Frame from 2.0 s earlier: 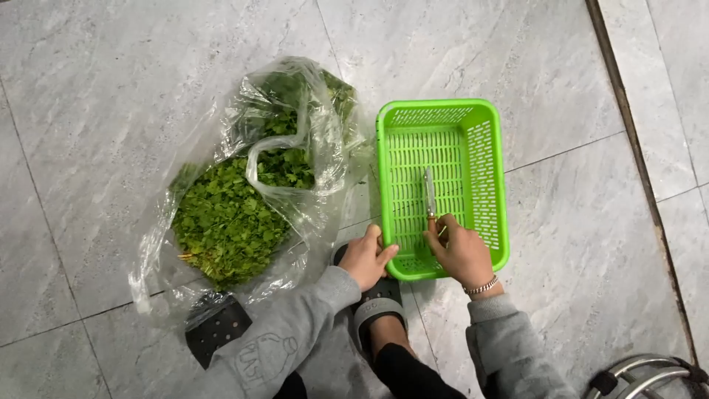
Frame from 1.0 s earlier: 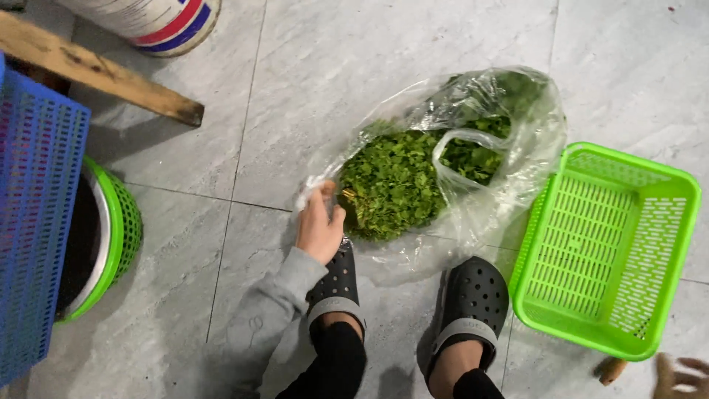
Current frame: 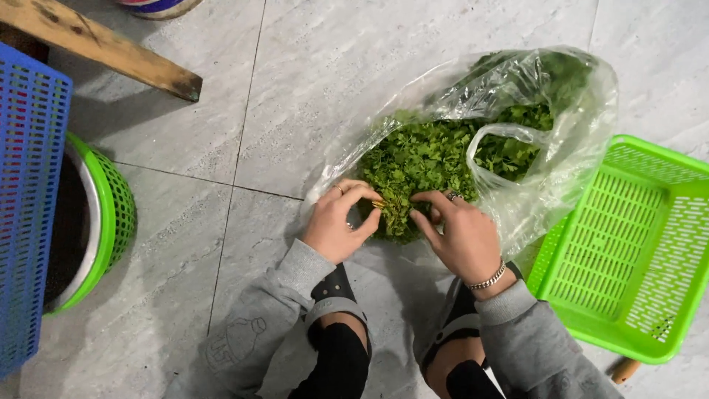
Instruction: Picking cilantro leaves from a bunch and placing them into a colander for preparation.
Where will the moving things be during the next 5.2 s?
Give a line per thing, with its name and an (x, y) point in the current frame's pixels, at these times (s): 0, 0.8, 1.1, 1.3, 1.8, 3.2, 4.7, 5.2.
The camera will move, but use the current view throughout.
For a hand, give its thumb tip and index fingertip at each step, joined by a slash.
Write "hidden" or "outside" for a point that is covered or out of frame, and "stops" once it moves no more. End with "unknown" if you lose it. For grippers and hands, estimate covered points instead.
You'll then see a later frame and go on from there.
yellow tie band: (378, 204) (385, 210) (385, 208) (385, 211) (391, 219) (397, 217) (363, 236) (365, 250)
left hand: (377, 212)/(378, 200) (376, 213)/(368, 217) (378, 211)/(376, 204) (377, 213)/(372, 208) (380, 220)/(373, 219) (389, 224)/(386, 211) (352, 249)/(353, 238) (360, 263)/(362, 263)
right hand: (418, 216)/(417, 203) (396, 226)/(404, 218) (394, 227)/(405, 217) (392, 226)/(403, 218) (391, 223)/(402, 221) (407, 227)/(407, 219) (406, 250)/(412, 249) (397, 264)/(394, 256)

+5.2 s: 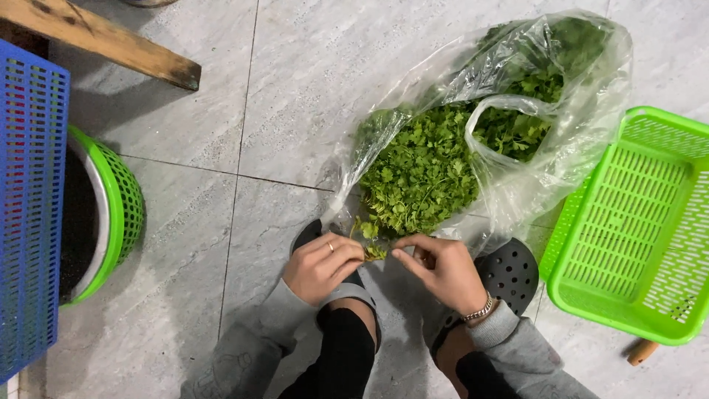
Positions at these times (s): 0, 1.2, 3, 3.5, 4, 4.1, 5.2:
yellow tie band: (363, 244) (369, 202) hidden hidden hidden hidden hidden
white paint bucket with stripes: outside outside outside outside outside outside (253, 38)
left hand: (363, 256)/(365, 256) (332, 212)/(337, 193) outside unknown
right hand: (402, 255)/(399, 248) (417, 245)/(410, 244) unknown

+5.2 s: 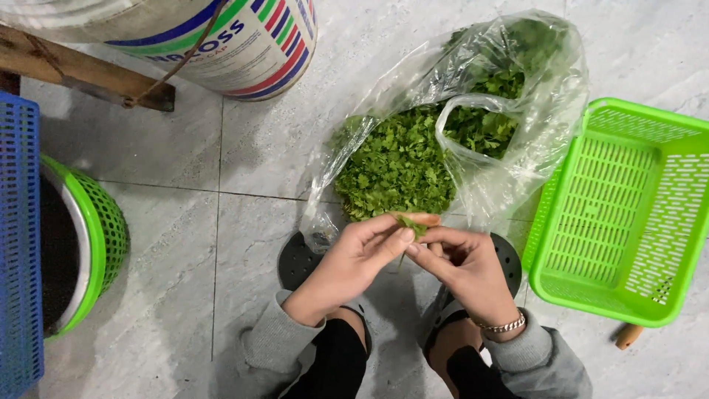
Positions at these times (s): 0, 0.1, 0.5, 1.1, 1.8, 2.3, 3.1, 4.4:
handful of cilantro sprigs: (410, 225) (410, 226) (365, 212) (362, 210) (402, 248) (335, 197) (343, 207) (401, 221)
left hand: (411, 234)/(434, 222) (412, 236)/(431, 220) (356, 188)/(390, 188) (347, 184)/(378, 180) (409, 208)/(438, 240) (355, 181)/(367, 186) (363, 205)/(365, 205) (388, 188)/(416, 200)
right hand: (414, 252)/(413, 252) (413, 252)/(412, 256) (418, 240)/(417, 227) (446, 206)/(447, 200) (417, 244)/(410, 237) (437, 197)/(439, 197) (388, 230)/(391, 233) (422, 239)/(420, 232)

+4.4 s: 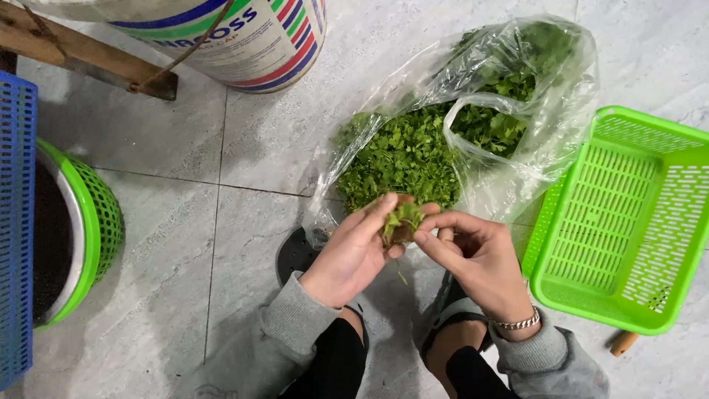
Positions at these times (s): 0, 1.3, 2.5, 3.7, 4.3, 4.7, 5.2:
metal colander nested in green strainer: (69, 233) (69, 233) (63, 210) (227, 183) stops
handful of cilantro sprigs: (402, 219) (370, 214) (72, 228) (261, 209) (305, 201) (337, 226) (355, 220)
left hand: (391, 185)/(418, 199) (379, 204)/(387, 222) (83, 237)/(74, 228) (222, 187)/(292, 173) (320, 229)/(332, 171) (350, 240)/(364, 213) (373, 238)/(383, 230)
right hand: (423, 238)/(421, 231) (437, 232)/(432, 221) (437, 238)/(424, 236) (381, 225)/(377, 214) (418, 220)/(414, 215) (407, 228)/(408, 222) (384, 212)/(392, 214)

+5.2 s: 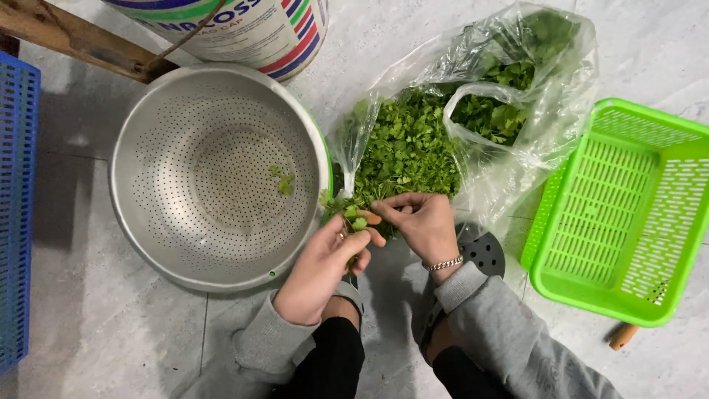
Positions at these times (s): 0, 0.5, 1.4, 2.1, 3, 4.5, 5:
handful of cilantro sprigs: (347, 215) (348, 218) (350, 201) (327, 193) (359, 205) (351, 204) (354, 198)
left hand: (364, 233)/(374, 225) (367, 233)/(379, 231) (379, 198)/(374, 199) (346, 192)/(360, 207) (380, 195)/(373, 224) (369, 204)/(373, 211) (369, 207)/(380, 209)
right hand: (377, 208)/(385, 210) (403, 229)/(407, 225) (411, 233)/(413, 228) (409, 229)/(414, 207) (412, 220)/(399, 245) (406, 240)/(399, 232) (412, 236)/(407, 226)

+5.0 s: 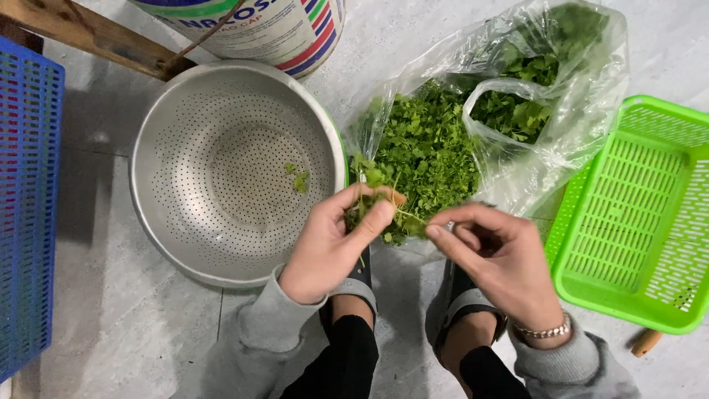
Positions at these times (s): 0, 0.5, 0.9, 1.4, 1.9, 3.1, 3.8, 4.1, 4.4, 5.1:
handful of cilantro sprigs: (374, 197) (399, 245) (353, 184) (352, 184) (352, 183) (358, 199) (385, 207) (396, 213) (399, 216) (385, 201)
left hand: (391, 207)/(401, 209) (402, 198)/(437, 241) (362, 193)/(377, 202) (366, 183)/(376, 203) (363, 184)/(380, 183) (365, 190)/(376, 209) (393, 208)/(411, 208) (400, 216)/(425, 226) (406, 228)/(425, 235) (393, 210)/(411, 207)
right hand: (433, 237)/(428, 226) (437, 253)/(411, 238) (466, 189)/(469, 177) (398, 211)/(403, 219) (399, 211)/(404, 216) (537, 142)/(524, 149) (417, 258)/(419, 255) (459, 201)/(452, 210) (457, 199)/(465, 181) (402, 266)/(398, 253)

